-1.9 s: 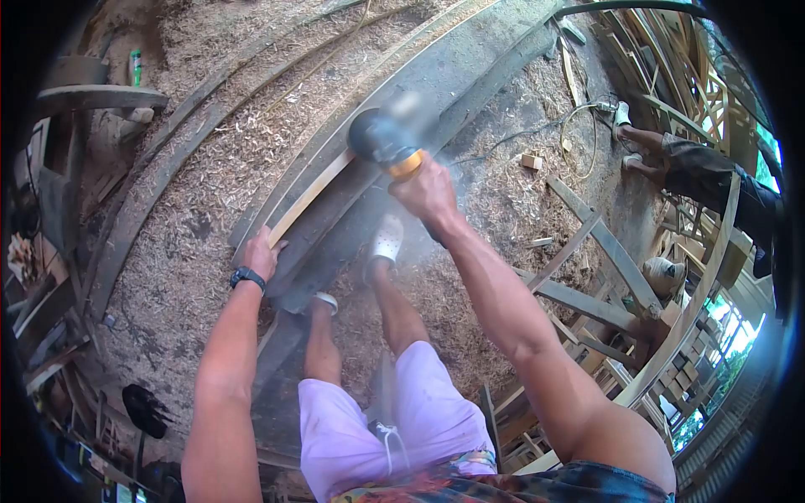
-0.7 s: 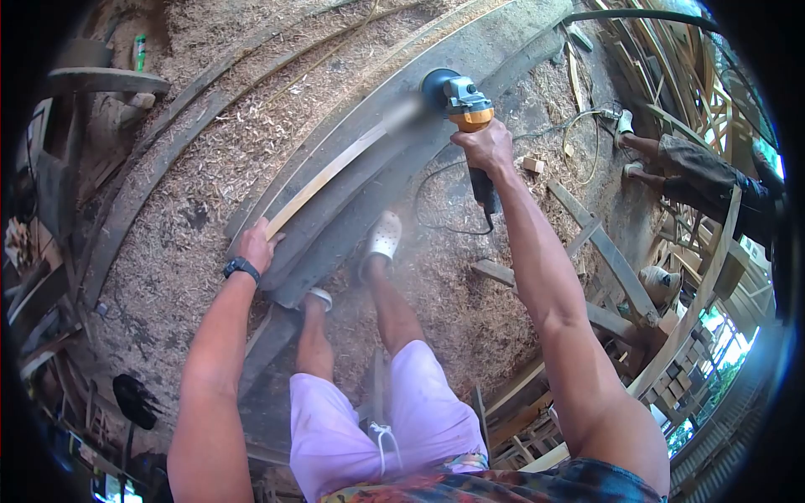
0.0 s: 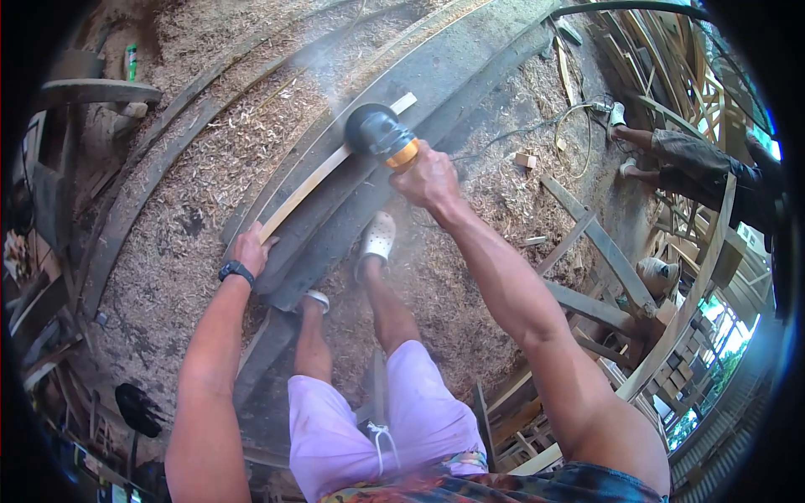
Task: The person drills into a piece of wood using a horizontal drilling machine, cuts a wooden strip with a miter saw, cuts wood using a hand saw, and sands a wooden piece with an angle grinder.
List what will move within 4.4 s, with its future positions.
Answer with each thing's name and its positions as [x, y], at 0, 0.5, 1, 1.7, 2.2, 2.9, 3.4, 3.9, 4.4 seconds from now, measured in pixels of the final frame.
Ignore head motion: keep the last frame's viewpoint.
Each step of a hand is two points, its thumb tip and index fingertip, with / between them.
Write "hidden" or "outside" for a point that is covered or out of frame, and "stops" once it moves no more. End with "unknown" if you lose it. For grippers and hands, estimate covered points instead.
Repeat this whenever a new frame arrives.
orange and black angle grinder: [399, 150] [433, 132] [474, 115] [397, 146] [362, 175] [435, 129] [451, 124] [382, 168] [440, 135]
long pale wooden strip: [326, 167] [327, 165] [327, 164] [325, 168] [313, 179] [327, 165] stops
right hand: [402, 170]/[419, 151] [429, 154]/[442, 134] [457, 132]/[471, 124] [396, 169]/[412, 149] [375, 194]/[386, 172] [430, 151]/[441, 132] [442, 149]/[454, 138] [393, 190]/[404, 168] [436, 158]/[449, 138]

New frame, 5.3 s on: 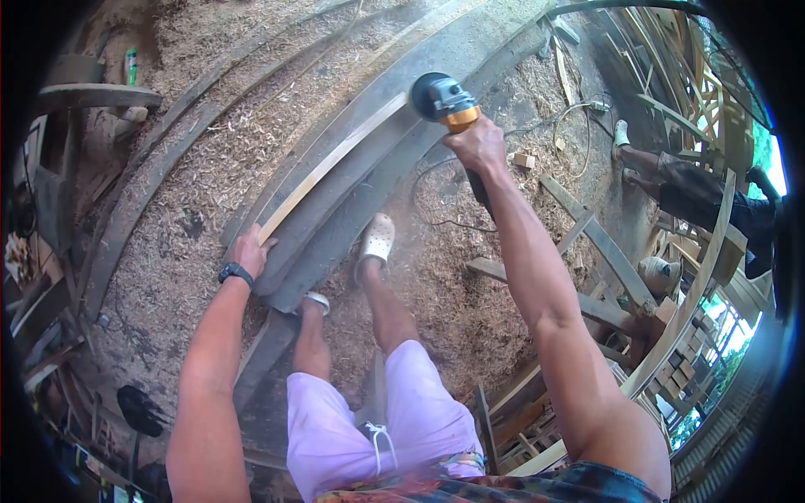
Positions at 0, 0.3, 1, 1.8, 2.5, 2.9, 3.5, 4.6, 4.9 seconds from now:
orange and black angle grinder: [459, 114] [374, 173] [447, 116] [353, 213] [425, 150] [451, 121] [374, 188] [384, 173] [454, 116]
long pale wooden strip: [326, 165] [316, 176] [326, 164] [302, 202] [315, 186] [311, 188] [314, 189] stops
right hand: [452, 138]/[462, 122] [384, 194]/[396, 173] [444, 138]/[457, 122] [370, 233]/[380, 210] [430, 172]/[442, 156] [442, 145]/[458, 133] [389, 211]/[398, 193] [400, 197]/[409, 180] [457, 139]/[465, 132]

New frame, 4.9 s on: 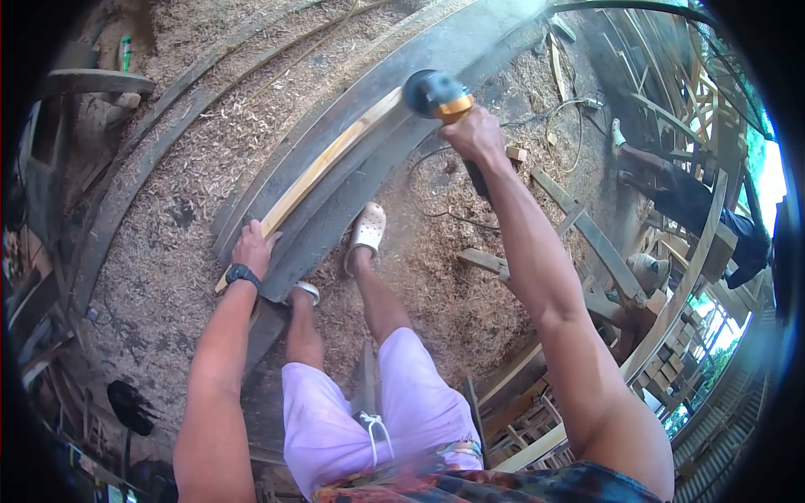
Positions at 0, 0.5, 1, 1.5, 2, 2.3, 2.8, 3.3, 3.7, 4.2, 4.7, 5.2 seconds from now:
orange and black angle grinder: [452, 106] [349, 183] [445, 110] [376, 159] [426, 120] [440, 107] [372, 167] [406, 132] [375, 159] [453, 102] [358, 175] [391, 126]
long pale wooden strip: [312, 175] [299, 188] [304, 182] [309, 175] [311, 173] [312, 172] [311, 174] [310, 175] [310, 176] [318, 165] [302, 181] [311, 163]
right hand: [454, 128]/[462, 122] [370, 203]/[378, 184] [448, 134]/[458, 124] [389, 183]/[400, 168] [432, 144]/[442, 132] [436, 132]/[449, 126] [388, 191]/[398, 174] [408, 158]/[420, 148] [391, 184]/[400, 169] [447, 129]/[461, 121] [371, 197]/[383, 176] [399, 146]/[408, 130]

